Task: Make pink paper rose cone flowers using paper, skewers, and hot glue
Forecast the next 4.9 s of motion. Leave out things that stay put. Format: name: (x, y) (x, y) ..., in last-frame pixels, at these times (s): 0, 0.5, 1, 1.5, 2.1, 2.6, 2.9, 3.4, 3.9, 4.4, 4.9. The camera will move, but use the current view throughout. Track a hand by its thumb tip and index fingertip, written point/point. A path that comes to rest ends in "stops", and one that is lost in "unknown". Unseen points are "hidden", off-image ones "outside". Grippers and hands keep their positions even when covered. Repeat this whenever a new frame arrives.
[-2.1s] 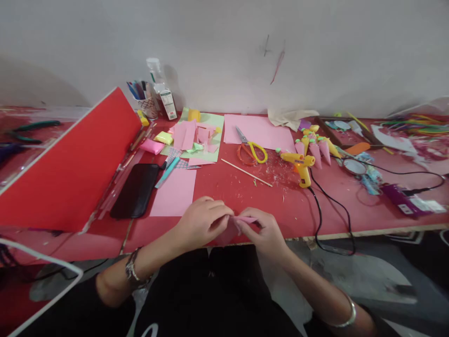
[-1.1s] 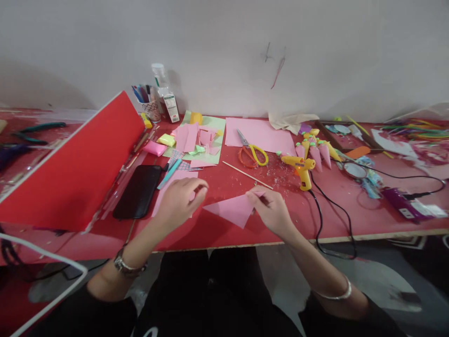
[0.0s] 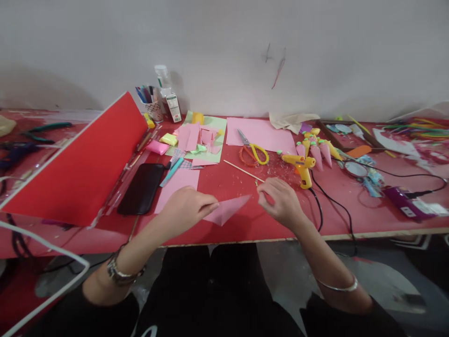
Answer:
pink paper square: (224, 210) (227, 220) (227, 187) (218, 189) (226, 191) (219, 196) (219, 184) (221, 163) (223, 166) (225, 170) (220, 179)
left hand: (217, 204)/(208, 214) (226, 204)/(220, 212) (217, 189)/(226, 178) (220, 188)/(224, 182) (218, 192)/(205, 201) (212, 196)/(200, 206) (212, 196)/(208, 199) (220, 172)/(218, 182) (219, 175)/(219, 181) (221, 178)/(219, 181) (226, 183)/(228, 183)
right hand: (257, 193)/(253, 197) (231, 206)/(234, 217) (241, 183)/(244, 197) (232, 191)/(225, 188) (240, 183)/(235, 186) (239, 198)/(230, 201) (236, 191)/(241, 202) (234, 170)/(239, 162) (222, 174)/(226, 181) (220, 178)/(224, 182) (215, 189)/(216, 187)

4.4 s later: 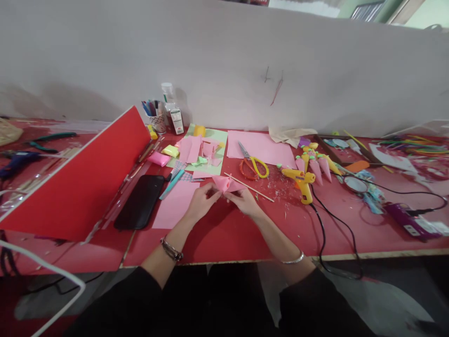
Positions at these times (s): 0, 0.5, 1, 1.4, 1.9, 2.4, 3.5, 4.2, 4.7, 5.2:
pink paper square: (226, 184) (220, 193) (217, 191) (216, 191) (217, 191) (222, 195) (224, 191) (219, 189) stops
left hand: (222, 192)/(219, 195) (227, 198)/(228, 197) (227, 193)/(228, 190) (222, 192)/(223, 198) (220, 189)/(214, 202) (227, 195)/(210, 204) (222, 187)/(215, 203) (212, 181)/(213, 200) stops
right hand: (221, 193)/(225, 196) (216, 204)/(216, 201) (226, 189)/(225, 195) (225, 188)/(230, 188) (226, 186)/(226, 194) (224, 192)/(226, 198) (225, 187)/(229, 198) (224, 199)/(218, 187) (220, 204)/(217, 186) (221, 201)/(217, 189)

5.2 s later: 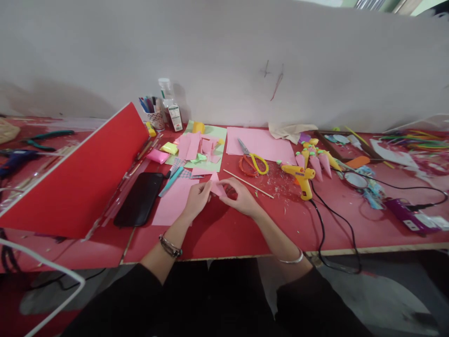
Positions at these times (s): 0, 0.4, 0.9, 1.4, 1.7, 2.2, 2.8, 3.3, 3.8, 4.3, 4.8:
pink paper square: (216, 185) (216, 184) (217, 183) (223, 189) (226, 195) stops
yellow hot glue gun: (302, 177) (302, 177) (302, 177) (302, 177) (302, 177) (302, 177) (302, 175) (312, 183) (303, 190) stops
plaid paper cone flower: (281, 164) (281, 164) (281, 164) (281, 164) (281, 164) (281, 164) (281, 164) (281, 164) (281, 164) (301, 164) (331, 161)
left hand: (212, 181)/(211, 197) (213, 183)/(209, 197) (211, 183)/(210, 194) (217, 188)/(219, 193) (225, 191)/(217, 198) (222, 189)/(214, 198) stops
right hand: (220, 198)/(216, 186) (220, 197)/(216, 187) (220, 195)/(216, 187) (225, 186)/(224, 193) (225, 187)/(228, 184) (250, 179)/(248, 184) (300, 183)/(302, 181) (306, 191)/(308, 197) (315, 191)/(310, 186) (307, 174)/(304, 179) (324, 169)/(323, 175)

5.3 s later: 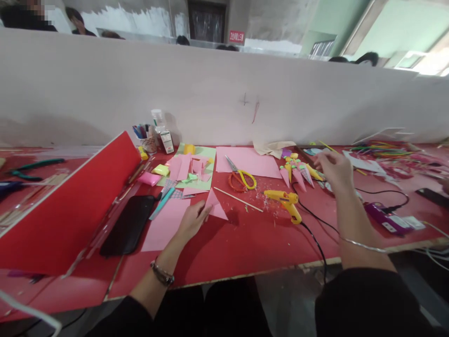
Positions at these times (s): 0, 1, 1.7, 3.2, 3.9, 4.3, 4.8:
pink paper square: (215, 206) (216, 207) (211, 203) (212, 200) (211, 200) (212, 198) (207, 213)

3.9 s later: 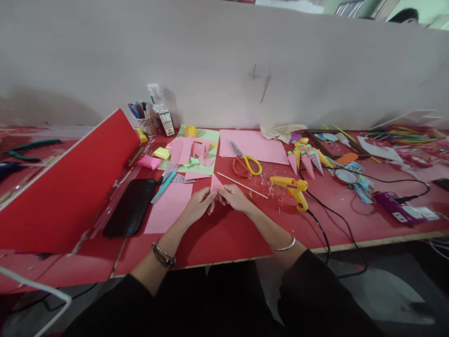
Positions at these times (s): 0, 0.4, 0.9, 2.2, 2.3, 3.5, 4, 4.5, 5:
pink paper square: (215, 185) (216, 184) (210, 198) (212, 186) stops
pink rectangular paper sheet: (168, 207) (168, 207) (168, 207) (172, 215) (176, 226) (210, 219) (220, 233) (214, 229) (214, 227)
left hand: (218, 192)/(216, 202) (216, 190)/(214, 200) (210, 186)/(208, 196) (187, 246)/(182, 220) (185, 261)/(187, 231) (198, 234)/(211, 216) (216, 246)/(218, 219) (217, 245)/(209, 211) unknown
right hand: (214, 186)/(220, 202) (217, 182)/(220, 203) (206, 196)/(216, 214) (221, 182)/(221, 175) (222, 182)/(221, 177) (218, 229)/(206, 228) (237, 239)/(236, 242) (216, 222)/(221, 225) (213, 217)/(220, 221)

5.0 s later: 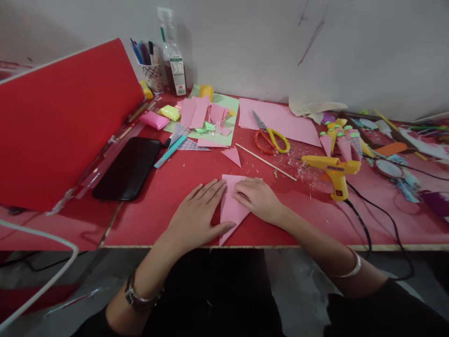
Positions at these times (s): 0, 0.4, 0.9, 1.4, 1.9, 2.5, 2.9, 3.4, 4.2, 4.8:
pink rectangular paper sheet: (234, 205) (233, 205) (233, 205) (233, 205) (233, 205) (233, 205) (234, 203) (240, 199) (241, 200) (245, 209)
right hand: (230, 194)/(237, 199) (230, 192)/(237, 199) (229, 190)/(238, 199) (230, 189)/(237, 198) (229, 190)/(236, 199) (231, 189)/(238, 198) (241, 206)/(234, 203) (258, 226)/(245, 217) (251, 230)/(244, 211) (255, 240)/(246, 222)

